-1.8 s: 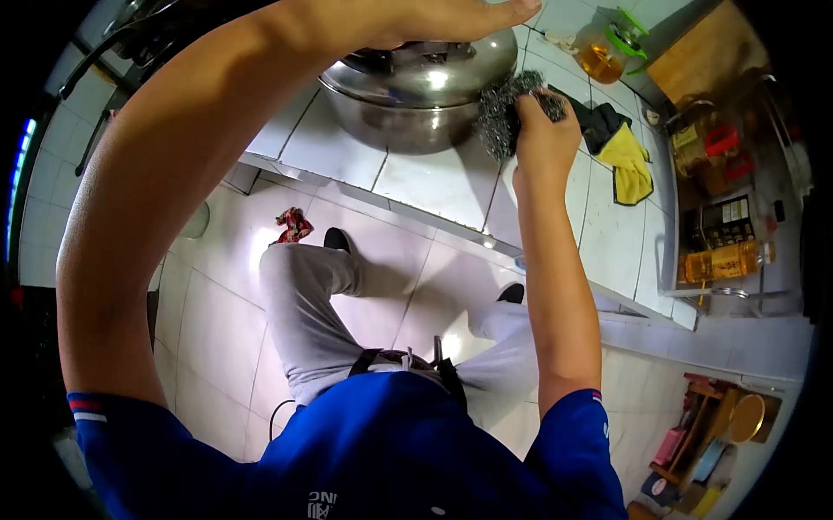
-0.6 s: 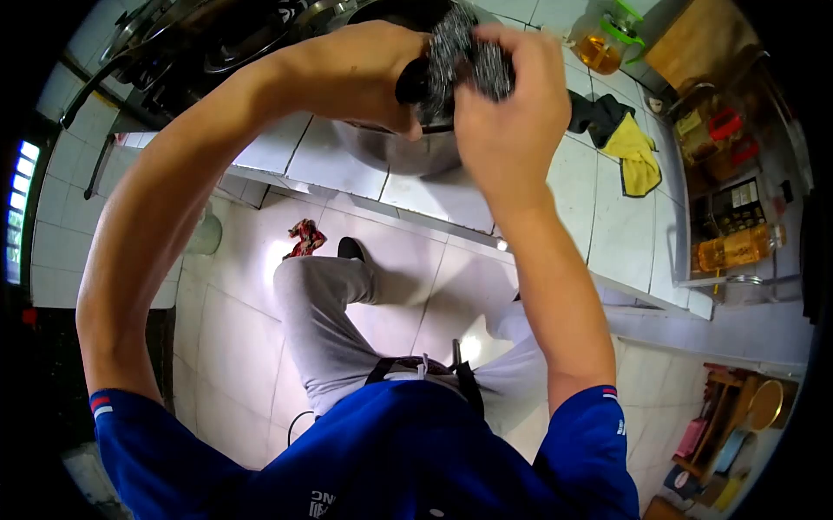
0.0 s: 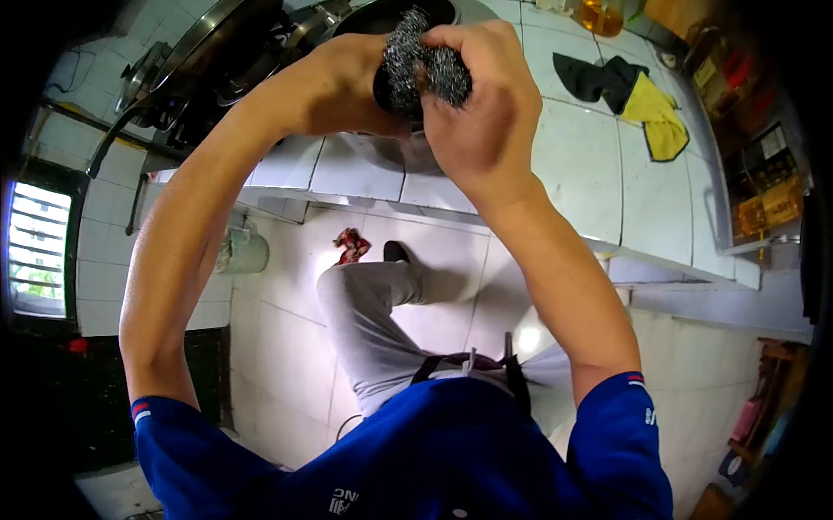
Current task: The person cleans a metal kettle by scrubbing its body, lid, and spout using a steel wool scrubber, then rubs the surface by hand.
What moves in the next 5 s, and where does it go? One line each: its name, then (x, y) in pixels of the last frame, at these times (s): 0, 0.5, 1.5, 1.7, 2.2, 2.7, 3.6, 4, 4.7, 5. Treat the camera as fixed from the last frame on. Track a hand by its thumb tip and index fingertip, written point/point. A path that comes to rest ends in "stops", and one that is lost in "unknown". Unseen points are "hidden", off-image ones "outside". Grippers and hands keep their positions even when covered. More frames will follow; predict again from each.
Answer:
stainless steel kettle: (416, 84) (419, 90) (421, 78) (417, 82) (418, 85) (420, 85) (399, 96) (389, 96) (404, 82) (407, 86)
steel wool scrubber: (422, 65) (443, 79) (472, 56) (450, 63) (491, 50) (510, 51) (463, 119) (468, 116) (524, 86) (538, 86)
left hand: (392, 133)/(421, 71) (390, 129)/(418, 56) (397, 131)/(433, 53) (394, 131)/(436, 51) (403, 121)/(436, 45) (404, 123)/(435, 45) (412, 117)/(438, 69) (417, 103)/(430, 67) (444, 100)/(432, 70) (466, 107)/(442, 85)
right hand: (431, 88)/(439, 54) (454, 86)/(475, 51) (463, 66)/(479, 39) (446, 68)/(464, 44) (477, 50)/(495, 30) (512, 34)/(533, 26) (457, 108)/(480, 89) (468, 94)/(483, 87) (517, 75)/(521, 68) (535, 74)/(541, 68)

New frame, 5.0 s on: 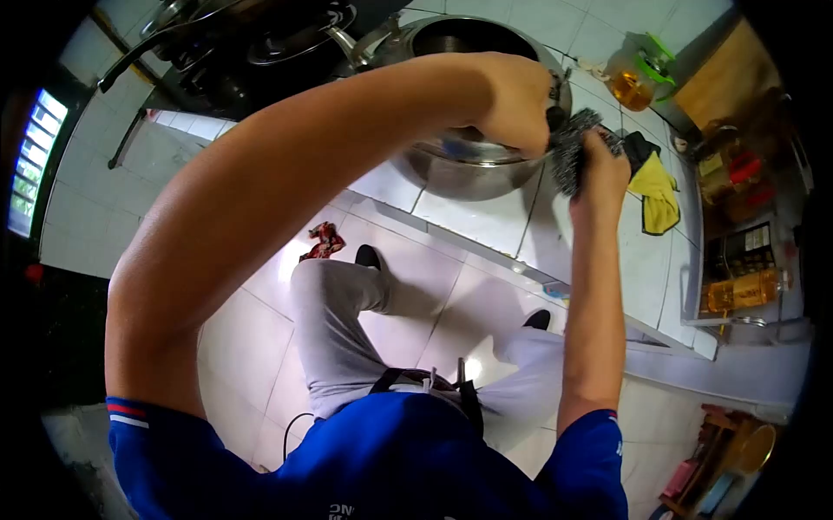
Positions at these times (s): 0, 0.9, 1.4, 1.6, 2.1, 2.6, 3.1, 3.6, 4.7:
stainless steel kettle: (471, 110) (470, 115) (489, 131) (489, 127) (484, 134) (461, 119) (462, 122) (471, 126) (470, 135)
steel wool scrubber: (575, 146) (571, 154) (575, 150) (545, 173) (543, 172) (533, 164) (561, 147) (527, 171) (563, 201)
left hand: (521, 150)/(500, 120) (521, 154)/(504, 118) (522, 142)/(505, 128) (528, 136)/(514, 127) (544, 149)/(511, 129) (482, 128)/(458, 98) (524, 119)/(461, 95) (545, 119)/(484, 103) (556, 116)/(511, 93)
right hand: (577, 136)/(582, 131) (576, 140)/(581, 137) (576, 132)/(576, 127) (557, 150)/(558, 144) (552, 147)/(558, 145) (541, 146)/(550, 141) (564, 128)/(562, 127) (538, 153)/(541, 149) (561, 186)/(575, 176)

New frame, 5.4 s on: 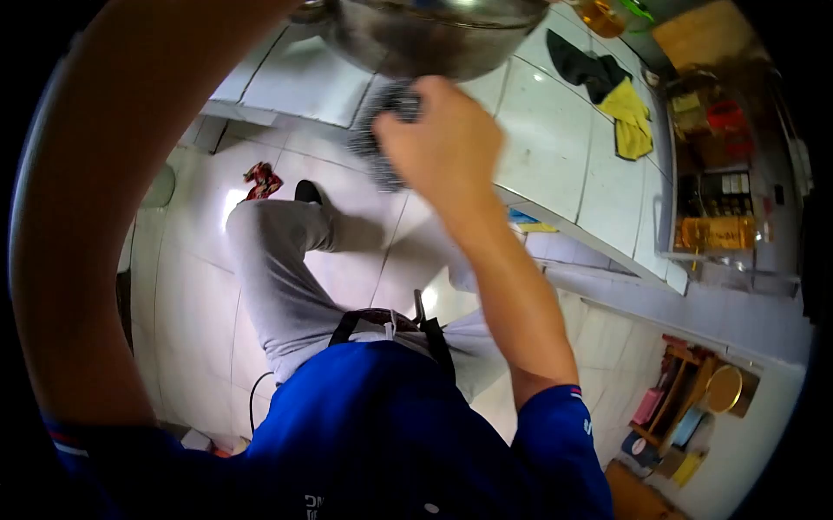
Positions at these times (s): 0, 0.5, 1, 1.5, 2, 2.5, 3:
stainless steel kettle: (432, 21) (437, 8) outside outside outside outside (443, 8)
steel wool scrubber: (388, 130) (494, 145) (555, 96) (554, 32) (547, 38) (526, 53) (524, 49)
left hand: (550, 2)/outside outside outside (554, 3)/outside outside outside outside
right hand: (393, 118)/(419, 95) (499, 132)/(518, 133) (561, 82)/(567, 81) (568, 18)/(563, 21) (560, 22)/(558, 22) (544, 33)/(546, 35) (539, 29)/(549, 30)

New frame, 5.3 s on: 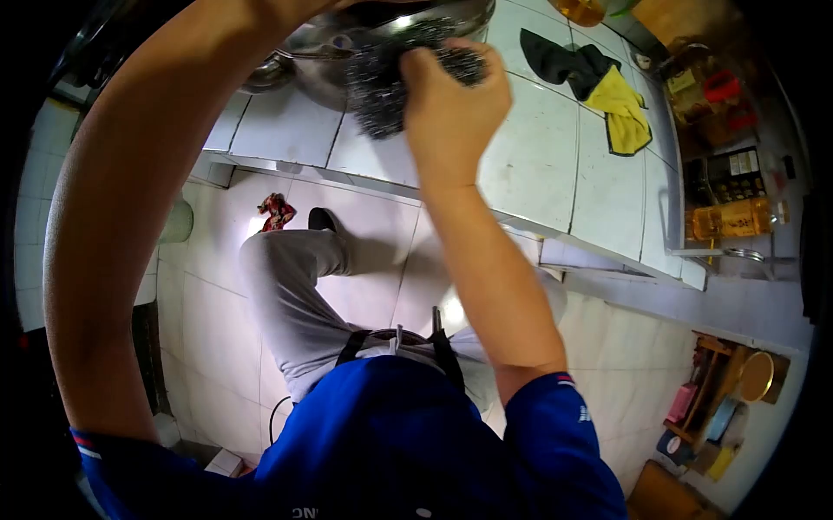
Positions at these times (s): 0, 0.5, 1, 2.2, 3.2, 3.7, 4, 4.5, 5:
stainless steel kettle: hidden hidden (376, 32) (400, 15) (336, 58) (321, 61) (330, 55) (329, 55) (325, 50)
steel wool scrubber: hidden hidden (411, 75) (499, 33) (429, 95) (397, 93) (398, 93) (444, 49) (407, 74)

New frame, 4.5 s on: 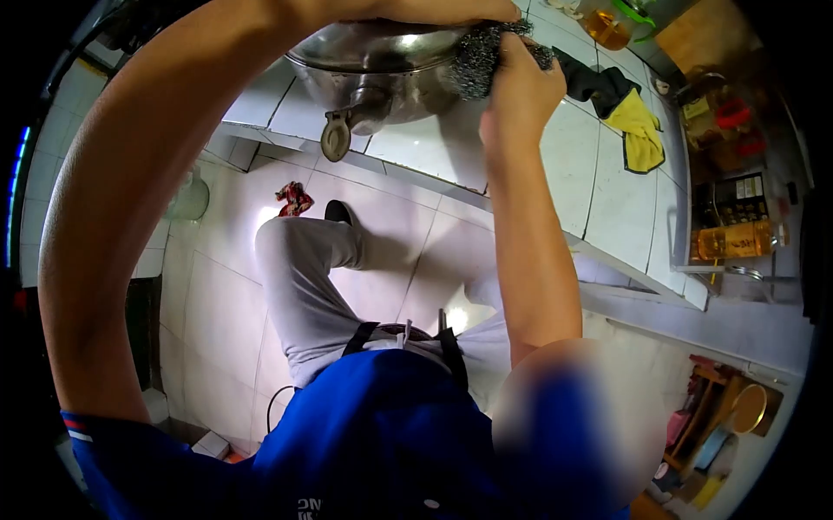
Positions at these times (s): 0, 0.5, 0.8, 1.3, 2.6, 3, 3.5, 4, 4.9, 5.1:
steel wool scrubber: (489, 57) (454, 76) (457, 71) (452, 73) (455, 69) (492, 50) (483, 57) (500, 62) (526, 71) (495, 65)
right hand: (492, 44)/(496, 45) (481, 48)/(487, 43) (482, 41)/(487, 44) (473, 45)/(482, 50) (476, 39)/(483, 37) (491, 28)/(494, 31) (482, 40)/(488, 41) unknown

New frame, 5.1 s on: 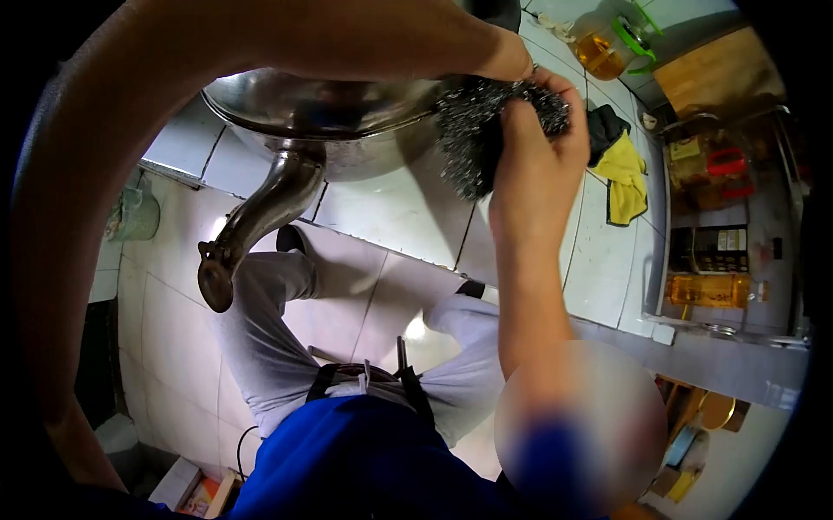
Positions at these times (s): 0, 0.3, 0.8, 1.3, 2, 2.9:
stainless steel kettle: (341, 94) (342, 92) (373, 87) (344, 72) (326, 81) hidden
steel wool scrubber: (487, 125) (469, 139) (497, 93) (403, 133) (363, 161) (462, 100)
left hand: (487, 91)/(435, 70) (508, 66)/(416, 51) (539, 71)/(399, 52) (533, 43)/(420, 78) (535, 27)/(398, 45) unknown
right hand: (507, 97)/(523, 74) (457, 125)/(499, 86) (496, 79)/(504, 70) (414, 107)/(443, 98) (402, 109)/(425, 106) (455, 80)/(473, 81)

